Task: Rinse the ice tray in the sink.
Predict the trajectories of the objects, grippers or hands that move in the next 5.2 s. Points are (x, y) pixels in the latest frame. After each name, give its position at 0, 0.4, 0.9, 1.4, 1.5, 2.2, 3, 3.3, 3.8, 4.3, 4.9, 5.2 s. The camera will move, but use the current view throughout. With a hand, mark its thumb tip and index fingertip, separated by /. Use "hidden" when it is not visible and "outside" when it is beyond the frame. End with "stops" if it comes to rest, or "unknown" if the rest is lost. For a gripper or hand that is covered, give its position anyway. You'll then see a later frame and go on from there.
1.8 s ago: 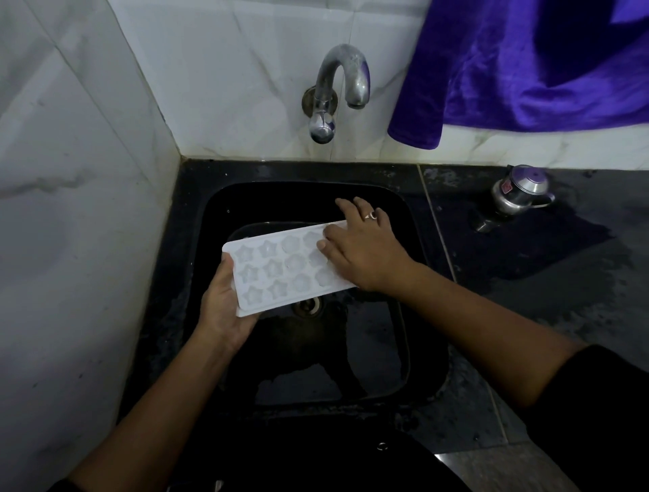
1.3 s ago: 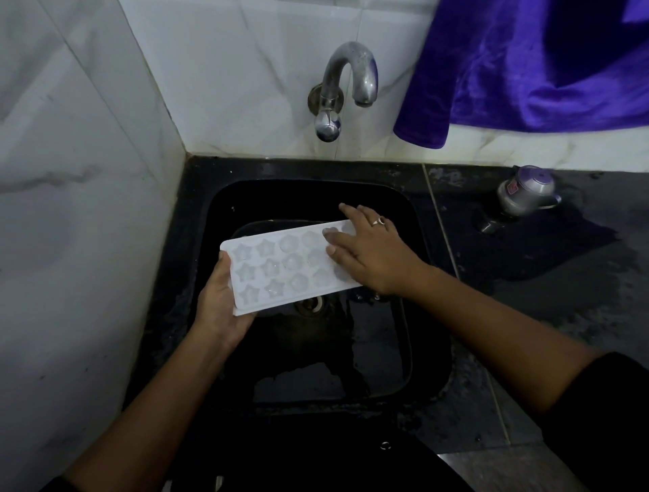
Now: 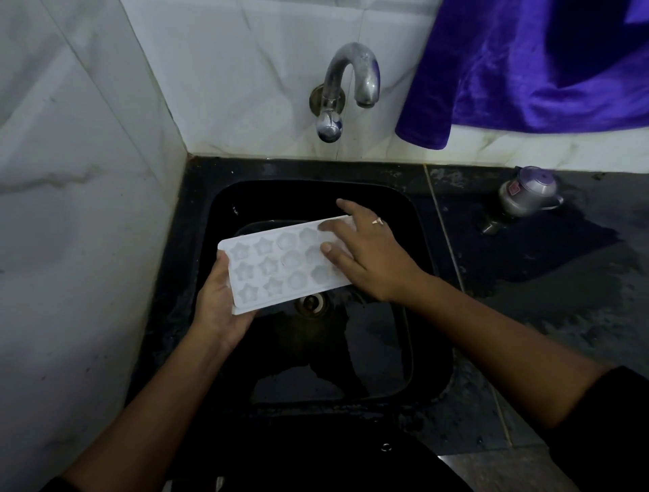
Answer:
white plastic ice tray: (299, 262) (308, 266) (311, 265) (312, 265) (312, 263) (312, 267) (315, 269) (316, 266) (327, 270) (348, 273) (359, 277) (348, 275)
left hand: (222, 250)/(260, 246) (233, 252)/(271, 252) (232, 251)/(269, 251) (234, 251)/(272, 251) (234, 251)/(271, 251) (236, 253)/(273, 252) (241, 254)/(279, 255) (241, 250)/(278, 251) (249, 255)/(287, 256) (270, 261)/(309, 259) (279, 275)/(314, 270) (267, 269)/(306, 266)
right hand: (327, 245)/(324, 231) (317, 242)/(319, 244) (312, 254)/(313, 244) (317, 242)/(319, 241) (311, 248)/(314, 245) (316, 252)/(318, 249) (303, 258)/(306, 249) (304, 257)/(305, 244) (311, 261)/(312, 253) (339, 259)/(332, 252) (350, 267)/(340, 258) (335, 262)/(328, 254)

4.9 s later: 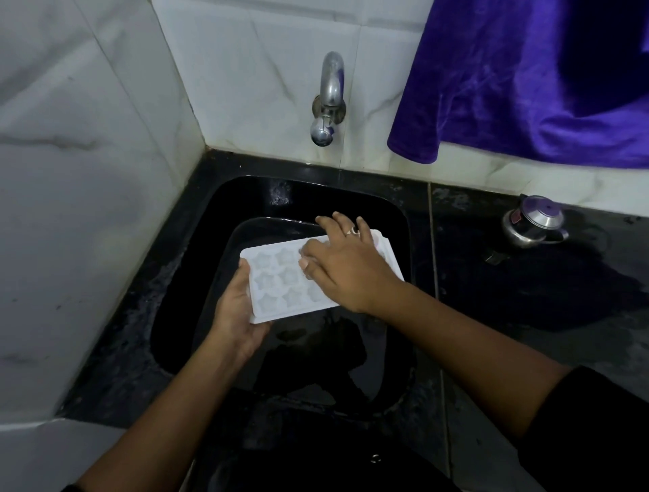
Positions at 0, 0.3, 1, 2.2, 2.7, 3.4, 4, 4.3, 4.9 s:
white plastic ice tray: (320, 275) (308, 271) (287, 261) (283, 258) (279, 262) (280, 267) (288, 269) stops
left hand: (240, 258)/(279, 261) (229, 250)/(271, 255) (214, 235)/(251, 242) (217, 234)/(253, 240) (211, 236)/(249, 243) (212, 239)/(249, 246) (219, 237)/(257, 246) (219, 242)/(256, 253) (221, 242)/(256, 252)
right hand: (305, 261)/(304, 254) (290, 253)/(293, 248) (270, 247)/(275, 243) (246, 248)/(256, 239) (231, 249)/(248, 243) (240, 253)/(247, 245) (230, 248)/(242, 242) (231, 253)/(237, 244) (235, 255)/(238, 243)

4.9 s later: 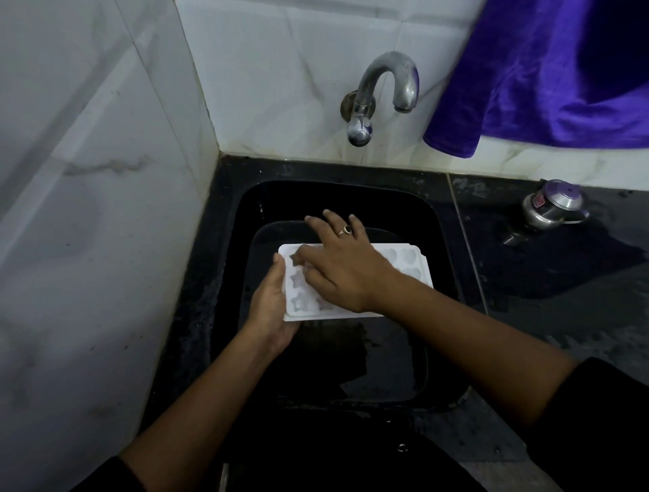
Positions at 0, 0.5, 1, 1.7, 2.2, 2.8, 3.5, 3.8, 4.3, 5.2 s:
white plastic ice tray: (355, 280) (348, 278) (343, 271) (352, 272) (349, 272) (351, 274) (334, 271) stops
left hand: (280, 256)/(316, 262) (277, 256)/(310, 261) (265, 251)/(299, 256) (268, 251)/(304, 257) (269, 251)/(306, 255) (270, 251)/(306, 257) (257, 253)/(296, 257) (254, 252)/(292, 257) stops
right hand: (304, 268)/(296, 255) (301, 273)/(293, 256) (298, 288)/(289, 269) (293, 291)/(291, 272) (298, 284)/(293, 269) (297, 283)/(296, 273) (311, 286)/(305, 269) (310, 285)/(302, 268) (302, 290)/(300, 272) (303, 293)/(300, 269)

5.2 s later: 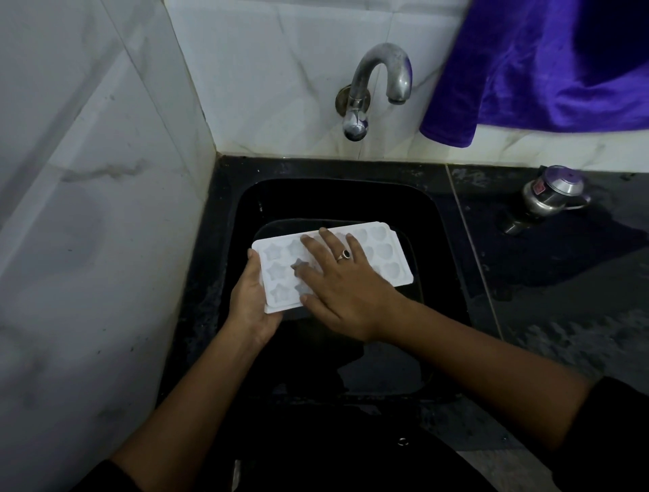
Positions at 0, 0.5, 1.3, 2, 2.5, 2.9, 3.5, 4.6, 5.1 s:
white plastic ice tray: (332, 266) (340, 267) (331, 267) (325, 264) (334, 268) (327, 265) (329, 267) (312, 265) (328, 268)
left hand: (253, 251)/(289, 254) (257, 252)/(293, 255) (247, 253)/(286, 254) (245, 251)/(285, 252) (250, 253)/(287, 254) (246, 252)/(285, 253) (249, 251)/(287, 253) (235, 253)/(271, 252) (247, 254)/(285, 254)
right hand: (305, 290)/(301, 266) (306, 284)/(305, 266) (322, 285)/(320, 265) (326, 284)/(320, 260) (319, 284)/(322, 266) (322, 290)/(320, 266) (324, 287)/(322, 265) (353, 283)/(337, 255) (340, 276)/(339, 261)

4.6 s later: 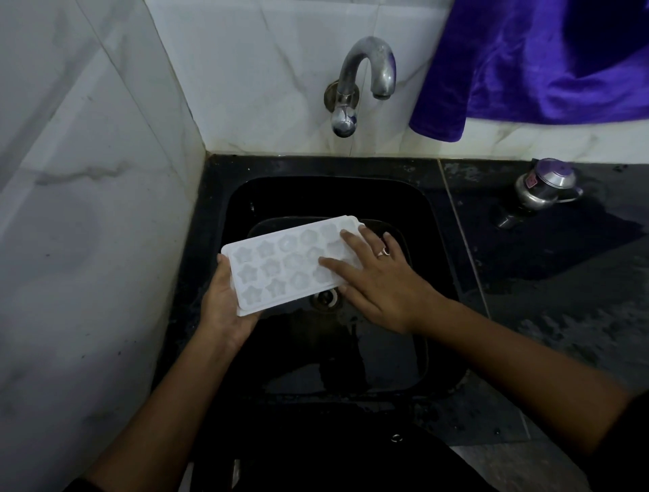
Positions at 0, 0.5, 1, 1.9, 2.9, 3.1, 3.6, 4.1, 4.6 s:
white plastic ice tray: (302, 264) (318, 267) (309, 265) (315, 267) (331, 274) (337, 271) (324, 267) (335, 270) (335, 272)
left hand: (224, 254)/(261, 252) (236, 254)/(275, 254) (233, 252)/(273, 251) (237, 259)/(275, 255) (257, 278)/(292, 269) (258, 275)/(292, 268) (252, 271)/(284, 262) (257, 274)/(291, 265) (261, 275)/(295, 267)
right hand: (343, 282)/(327, 253) (329, 275)/(329, 259) (335, 270)/(327, 253) (345, 274)/(335, 255) (370, 275)/(352, 262) (367, 281)/(349, 260) (379, 266)/(361, 245) (376, 260)/(365, 251) (378, 259)/(370, 259)

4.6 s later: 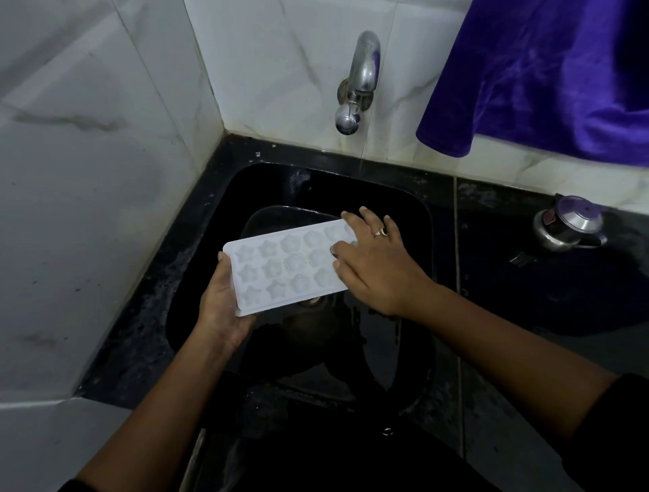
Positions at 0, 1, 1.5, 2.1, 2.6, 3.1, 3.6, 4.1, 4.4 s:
white plastic ice tray: (301, 265) (296, 264) (295, 262) (300, 265) (294, 267) (287, 268) (271, 259) (262, 259) (253, 253)
left hand: (223, 250)/(264, 251) (218, 250)/(258, 250) (218, 248)/(257, 249) (217, 249)/(257, 249) (211, 253)/(253, 252) (205, 253)/(247, 252) (191, 239)/(234, 240) (180, 231)/(222, 235) (175, 228)/(221, 231)
right hand: (339, 260)/(340, 260) (343, 260)/(333, 249) (341, 264)/(332, 252) (337, 263)/(332, 254) (339, 261)/(330, 252) (331, 269)/(324, 256) (308, 264)/(308, 250) (289, 263)/(294, 250) (285, 259)/(290, 245)

